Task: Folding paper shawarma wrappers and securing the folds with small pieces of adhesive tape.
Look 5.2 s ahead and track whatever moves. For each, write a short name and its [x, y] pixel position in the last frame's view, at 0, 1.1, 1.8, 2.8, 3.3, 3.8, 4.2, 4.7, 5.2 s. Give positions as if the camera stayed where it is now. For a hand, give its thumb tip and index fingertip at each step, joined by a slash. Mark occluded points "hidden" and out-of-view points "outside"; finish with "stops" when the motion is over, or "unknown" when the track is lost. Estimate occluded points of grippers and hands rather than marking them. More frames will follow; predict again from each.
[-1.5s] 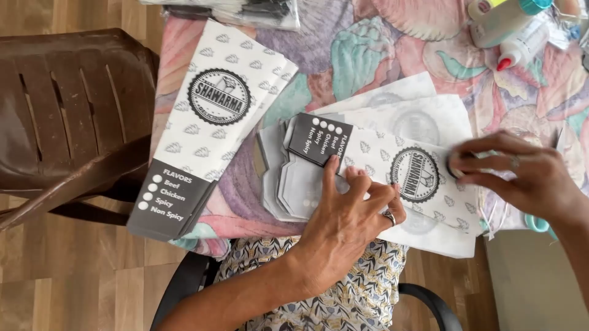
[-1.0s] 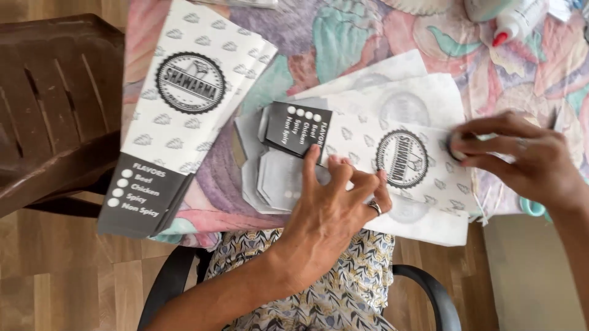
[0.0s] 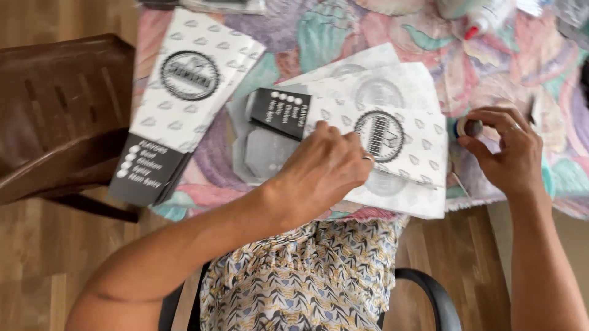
folded shawarma wrapper: [352, 127] [190, 108] stops
printed shawarma wrapper sheet: [373, 99] [373, 99] [373, 99] [351, 148] [355, 141] [355, 144] [350, 138] [348, 134] [345, 133]
left hand: [336, 160]/[337, 173] [201, 139]/[161, 112] [232, 133]/[201, 82] [274, 191]/[260, 120] [272, 191]/[262, 121] [276, 191]/[267, 135] [272, 186]/[262, 149] [272, 182]/[259, 146] [275, 181]/[258, 146]
right hand: [461, 135]/[471, 117] [456, 143]/[468, 124] [362, 211]/[369, 190] [414, 220]/[444, 140] [450, 157]/[443, 149] [420, 213]/[435, 178] [425, 214]/[439, 184] [402, 212]/[411, 193] [374, 205]/[383, 192]

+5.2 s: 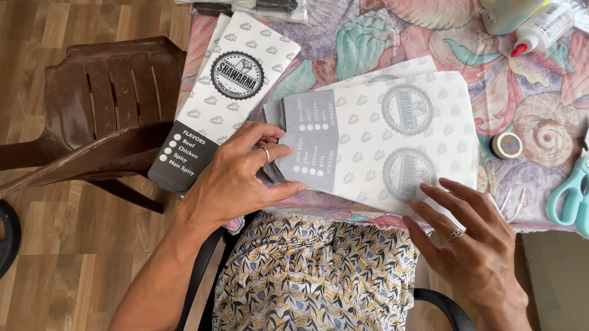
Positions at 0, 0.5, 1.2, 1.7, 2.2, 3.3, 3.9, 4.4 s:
left hand: [302, 186]/[289, 150] [303, 183]/[287, 148] [305, 183]/[286, 159] [304, 187]/[288, 159] [308, 190]/[288, 159] [310, 176]/[291, 155] [314, 180]/[286, 154] [316, 166]/[301, 176]
right hand: [400, 220]/[411, 208] [387, 209]/[391, 203] [386, 208]/[391, 205] [390, 210]/[390, 200] [392, 202]/[396, 198] [391, 205]/[395, 198] [390, 194]/[394, 191] [380, 203]/[387, 194]

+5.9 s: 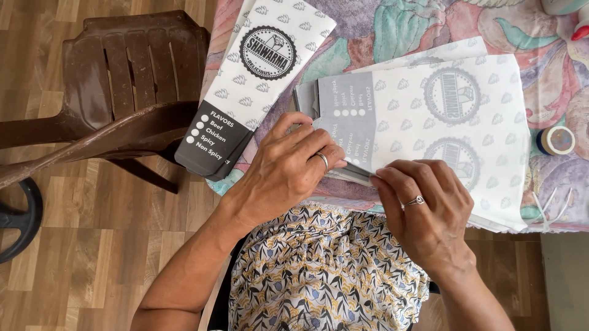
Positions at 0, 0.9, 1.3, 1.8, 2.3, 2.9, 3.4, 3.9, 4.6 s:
printed shawarma wrapper sheet: [421, 134] [424, 132] [427, 126] [424, 119] [427, 127] [431, 133] [434, 127] [434, 122] [428, 125]
left hand: [348, 149]/[330, 161] [334, 163]/[317, 163] [334, 153]/[322, 154] [333, 146]/[316, 140] [353, 175]/[355, 166] [355, 202]/[392, 175] [351, 175]/[398, 171] [348, 175]/[400, 168] [388, 225]/[443, 176]
right hand: [375, 176]/[382, 170] [382, 179]/[379, 175] [379, 171]/[380, 169] [380, 164]/[378, 170] [420, 184]/[424, 182] [424, 175]/[428, 180] [437, 179]/[447, 176] [467, 180]/[459, 180] [491, 190]/[490, 189]

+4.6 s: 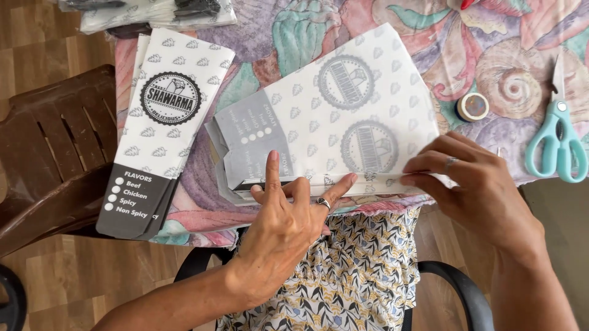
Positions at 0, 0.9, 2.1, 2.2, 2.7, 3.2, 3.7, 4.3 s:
printed shawarma wrapper sheet: [334, 127] [336, 126] [329, 122] [327, 123] [330, 119] [327, 126] [321, 131] [304, 137]
small round jar with blue lid: [473, 107] [473, 107] [384, 174] [370, 176] [406, 177] [436, 177] [314, 187] [279, 177]
left hand: [331, 229]/[356, 174] [290, 195]/[365, 172] [304, 195]/[363, 169] [304, 196]/[362, 168] [304, 193]/[362, 166] [298, 196]/[363, 167] [274, 194]/[295, 182] [324, 222]/[282, 181]
right hand: [404, 175]/[404, 174] [417, 171]/[419, 168] [383, 186]/[395, 170] [373, 198]/[380, 180] [403, 195]/[406, 180] [421, 194]/[428, 178] [323, 206]/[322, 190] [296, 199]/[295, 157]

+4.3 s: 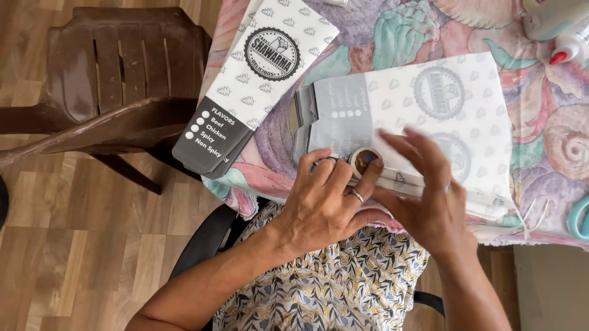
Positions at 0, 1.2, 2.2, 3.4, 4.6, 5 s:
small round jar with blue lid: [365, 162] hidden [276, 133] stops
left hand: [392, 216]/[378, 165] [355, 176]/[362, 164] [355, 187]/[363, 178] [370, 193]/[374, 157] [380, 192]/[363, 164] [353, 148]/[343, 155]
right hand: [366, 188]/[391, 147] [405, 190]/[404, 179] [418, 178]/[407, 177] [413, 176]/[403, 178] [393, 164]/[392, 161] [395, 163]/[393, 161]

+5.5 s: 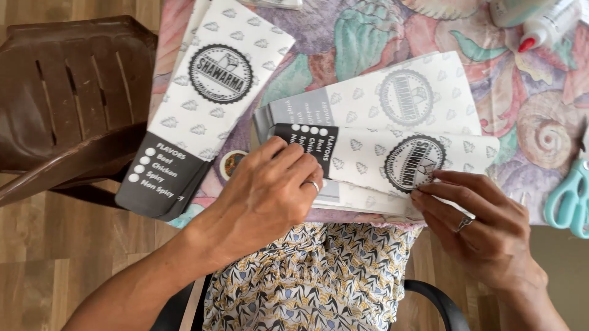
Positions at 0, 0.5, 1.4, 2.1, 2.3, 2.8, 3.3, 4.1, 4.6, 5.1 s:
printed shawarma wrapper sheet: [382, 160] [383, 157] [377, 154] [377, 154] [381, 156] [376, 157] [373, 171] [370, 167] [369, 167] [367, 172]
small round jar with blue lid: [232, 165] [232, 165] [232, 165] [232, 165] [232, 165] [210, 161] [297, 137] [322, 127] [473, 157] [257, 137]
left hand: [302, 165]/[302, 184] [306, 162]/[314, 171] [335, 167]/[320, 186] [346, 176]/[352, 175] [345, 195]/[359, 176] [328, 186]/[337, 173] [356, 220]/[366, 196] [321, 200]/[363, 182] [307, 201]/[363, 185] [330, 202]/[365, 182]
right hand: [415, 204]/[415, 200] [435, 213]/[436, 201] [460, 209]/[448, 201] [444, 202]/[424, 192] [455, 203]/[429, 192] [218, 176]/[213, 174] [307, 157]/[293, 138] [342, 147]/[327, 138] [478, 174]/[477, 156] [270, 153]/[254, 139]

